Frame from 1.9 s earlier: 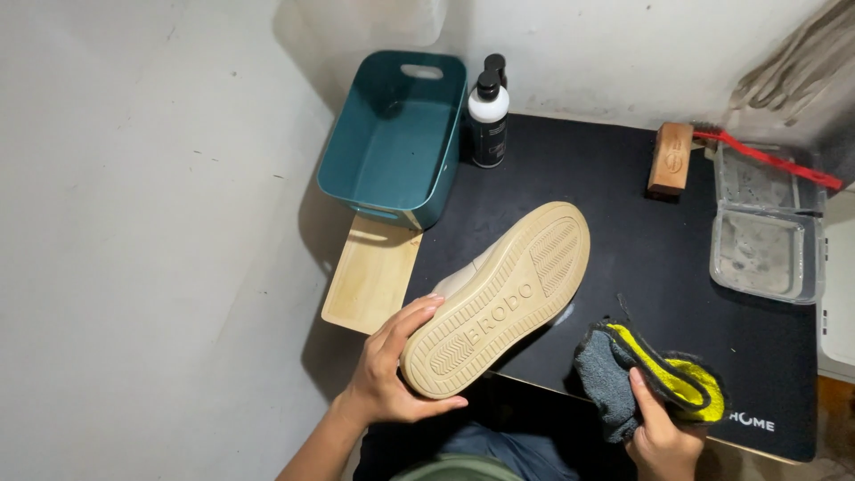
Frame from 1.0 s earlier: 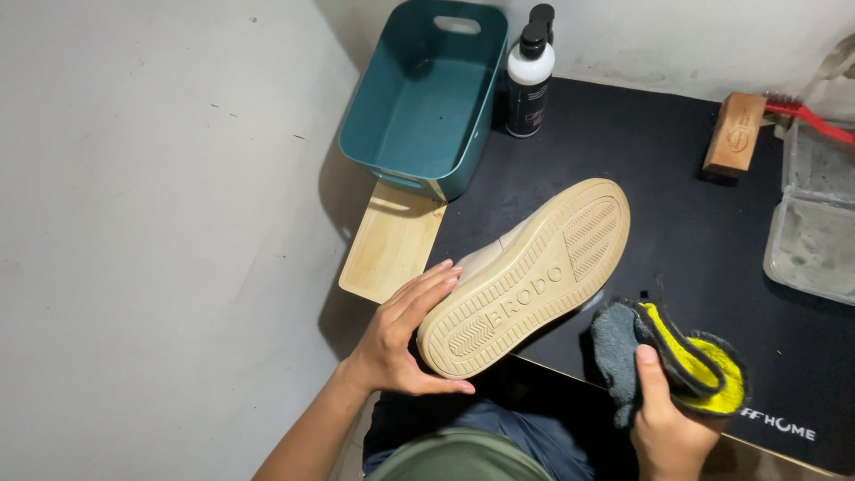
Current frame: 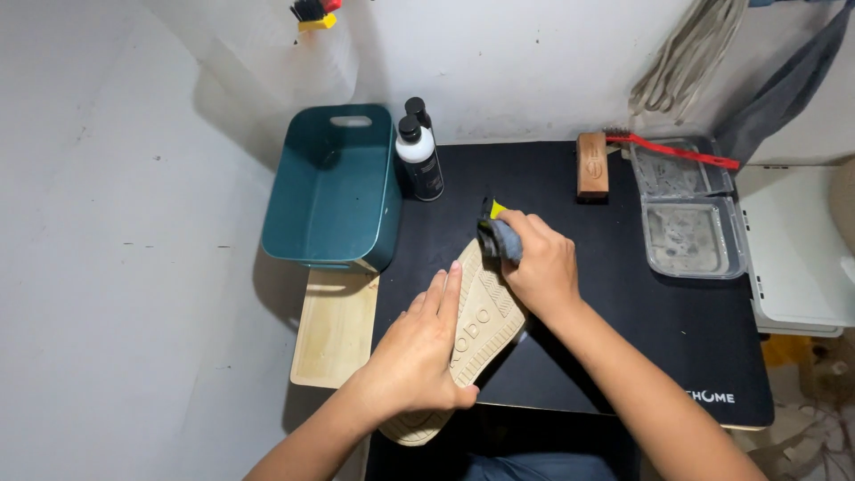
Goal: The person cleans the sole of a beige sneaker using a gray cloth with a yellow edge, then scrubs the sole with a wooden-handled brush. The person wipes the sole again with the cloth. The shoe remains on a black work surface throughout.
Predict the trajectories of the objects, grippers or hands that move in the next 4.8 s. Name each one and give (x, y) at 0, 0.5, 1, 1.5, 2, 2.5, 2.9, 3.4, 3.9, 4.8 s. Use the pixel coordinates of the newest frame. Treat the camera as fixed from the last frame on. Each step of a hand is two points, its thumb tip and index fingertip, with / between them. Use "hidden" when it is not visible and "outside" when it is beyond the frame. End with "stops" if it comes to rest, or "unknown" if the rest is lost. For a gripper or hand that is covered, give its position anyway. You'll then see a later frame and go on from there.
beige sneaker: (468, 337) (469, 347) (471, 347) (476, 359) (469, 365) (460, 356) (456, 349) (453, 352) (457, 344) (460, 339)
gray and yellow cloth: (500, 234) (504, 244) (522, 311) (515, 267) (594, 272) (479, 175) stops
wooden-handled brush: (592, 166) (592, 166) (592, 166) (592, 166) (592, 166) (592, 166) (584, 169) (570, 205) (684, 210) (674, 222)
left hand: (473, 399)/(456, 268) (476, 404)/(457, 271) (473, 408)/(460, 275) (477, 419)/(463, 284) (477, 437)/(460, 297) (438, 370)/(449, 295) (436, 359)/(445, 291) (456, 418)/(440, 289) (460, 411)/(443, 281) (467, 406)/(448, 275)
right hand: (506, 254)/(497, 223) (517, 267)/(501, 230) (552, 365)/(519, 305) (543, 313)/(513, 260) (596, 262)/(600, 229) (494, 154)/(522, 132) (557, 184)/(578, 156) (582, 201)/(578, 179) (684, 220)/(695, 180) (676, 234)/(692, 198)

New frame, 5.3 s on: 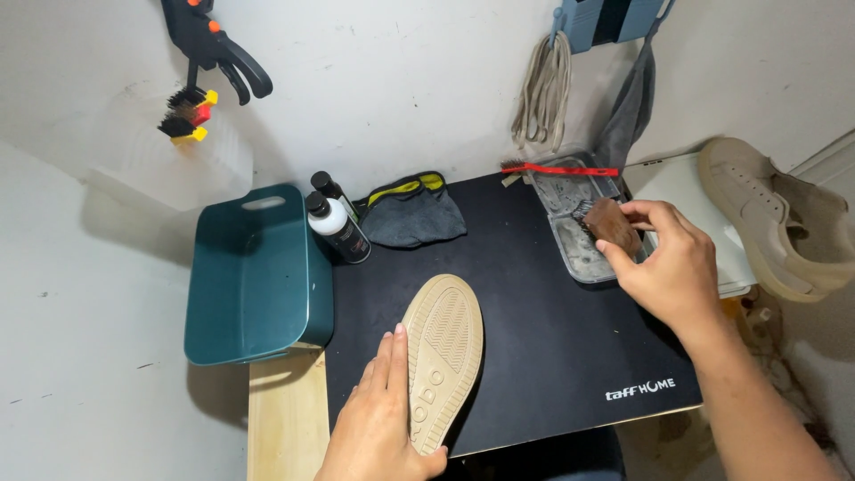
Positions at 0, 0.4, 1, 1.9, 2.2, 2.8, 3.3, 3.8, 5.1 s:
beige sneaker: (426, 387) (427, 387) (424, 387) (407, 410) (406, 411) (406, 409) (407, 420) (403, 420) (405, 429)
wooden-handled brush: (612, 228) (606, 233) (602, 233) (440, 349) (450, 415) (467, 328) (459, 375) (454, 459) (454, 467)
left hand: (448, 456)/(399, 329) (448, 454)/(399, 328) (439, 453)/(398, 328) (416, 450)/(383, 345) (421, 453)/(386, 347) (421, 457)/(386, 349) (418, 460)/(384, 353) (420, 462)/(383, 357) (418, 474)/(383, 364)
right hand: (605, 243)/(625, 213) (607, 250)/(619, 218) (597, 254)/(621, 224) (434, 361)/(433, 328) (454, 419)/(446, 386) (463, 360)/(464, 336) (460, 393)/(462, 368) (457, 459)/(460, 438) (454, 460)/(462, 442)

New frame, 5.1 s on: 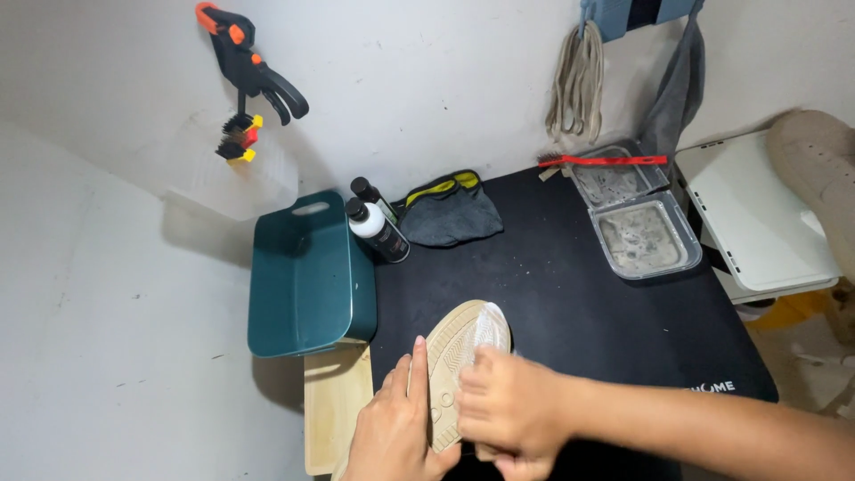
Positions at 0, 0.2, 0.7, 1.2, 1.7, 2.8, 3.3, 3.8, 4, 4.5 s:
wooden-handled brush: (484, 438) (496, 356) (505, 327) (487, 390) (478, 417) (503, 311) (501, 321) (504, 326) (510, 362) (506, 324)
right hand: (484, 432)/(492, 416) (490, 376)/(494, 355) (500, 353)/(502, 331) (487, 396)/(490, 378) (482, 470)/(459, 408) (512, 354)/(489, 316) (508, 365)/(485, 330) (516, 368)/(490, 337) (527, 393)/(493, 367) (518, 372)/(493, 346)

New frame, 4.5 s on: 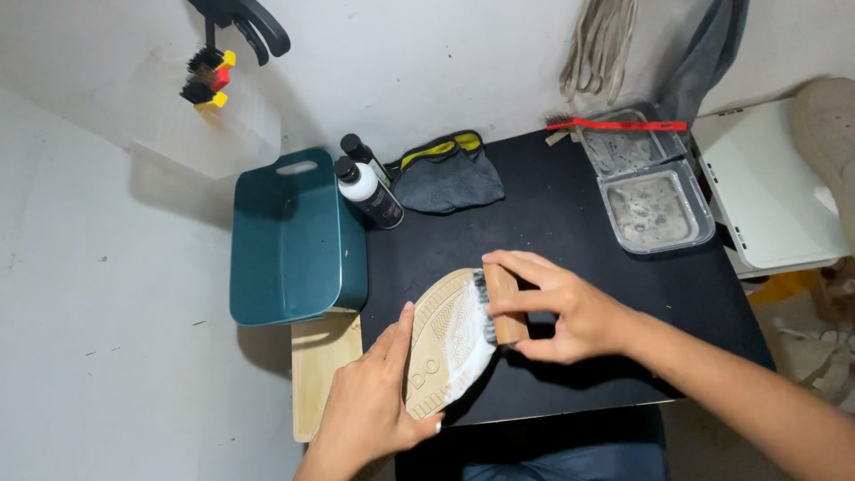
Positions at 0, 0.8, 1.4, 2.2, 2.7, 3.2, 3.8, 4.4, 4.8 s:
wooden-handled brush: (502, 303) (492, 350) (490, 421) (508, 309) (498, 328) (495, 314) (497, 434) (484, 356) (444, 431)
right hand: (512, 353)/(487, 326) (500, 390)/(474, 358) (507, 447)/(474, 420) (512, 352)/(493, 314) (501, 372)/(483, 334) (503, 358)/(481, 325) (511, 468)/(479, 435) (498, 397)/(469, 377) (457, 458)/(426, 434)

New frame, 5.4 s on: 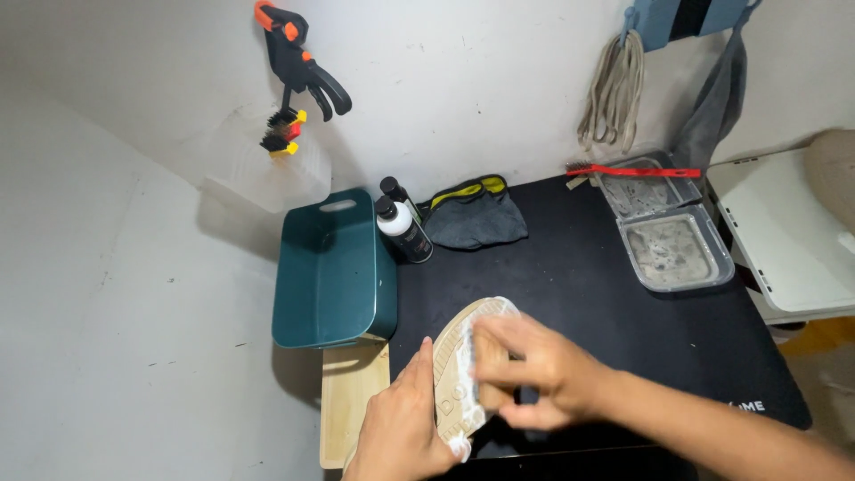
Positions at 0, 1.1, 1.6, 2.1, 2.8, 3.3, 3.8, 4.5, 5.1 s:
beige sneaker: (452, 398) (454, 395) (453, 394) (449, 394) (449, 396) (446, 397) (449, 402) (450, 394) (414, 418)
wooden-handled brush: (490, 367) (529, 297) (527, 297) (500, 350) (501, 316) (479, 379) (503, 404) (504, 311) (550, 389)
left hand: (461, 443)/(426, 338) (462, 442)/(428, 334) (463, 442)/(429, 334) (462, 437)/(425, 332) (462, 436)/(423, 333) (457, 443)/(423, 337) (461, 452)/(427, 343) (461, 441)/(426, 336) (419, 470)/(403, 352)
right hand: (497, 408)/(473, 379) (528, 342)/(512, 305) (522, 340)/(512, 304) (515, 382)/(494, 356) (502, 350)/(487, 316) (491, 416)/(465, 385) (518, 433)/(486, 399) (501, 352)/(493, 310) (560, 444)/(554, 379)

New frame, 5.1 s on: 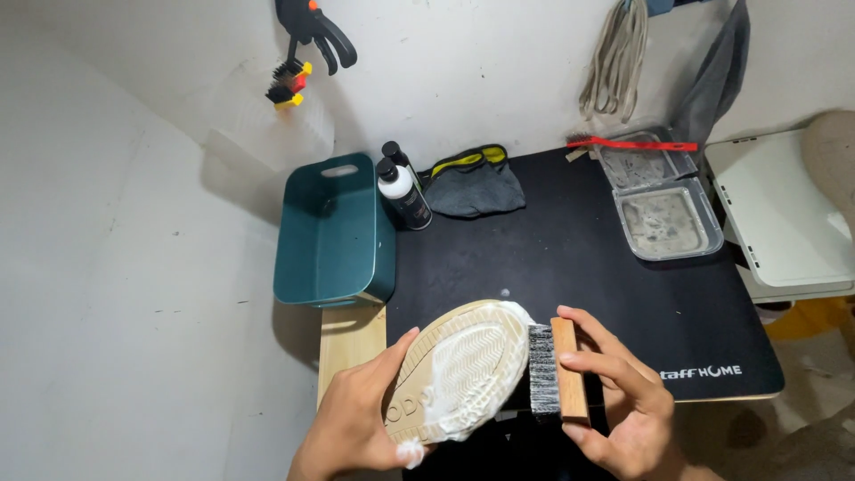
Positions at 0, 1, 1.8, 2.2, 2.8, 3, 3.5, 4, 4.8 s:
beige sneaker: (421, 394) (428, 397) (432, 383) (429, 366) (429, 357) (427, 358) (426, 356) (424, 363) (431, 362)
wooden-handled brush: (561, 370) (524, 332) (478, 376) (507, 310) (492, 289) (468, 367) (467, 366) (453, 317) (479, 281)
left hand: (423, 445)/(412, 329) (426, 441)/(419, 337) (434, 420)/(419, 323) (434, 411)/(418, 313) (437, 400)/(419, 306) (435, 399)/(420, 307) (438, 400)/(420, 307) (435, 398)/(418, 308) (439, 404)/(417, 311)
right hand: (569, 424)/(565, 361) (509, 367)/(509, 331) (470, 408)/(467, 368) (497, 342)/(492, 307) (477, 325)/(475, 289) (466, 396)/(457, 354) (468, 397)/(455, 357) (441, 345)/(440, 308) (457, 306)/(462, 272)

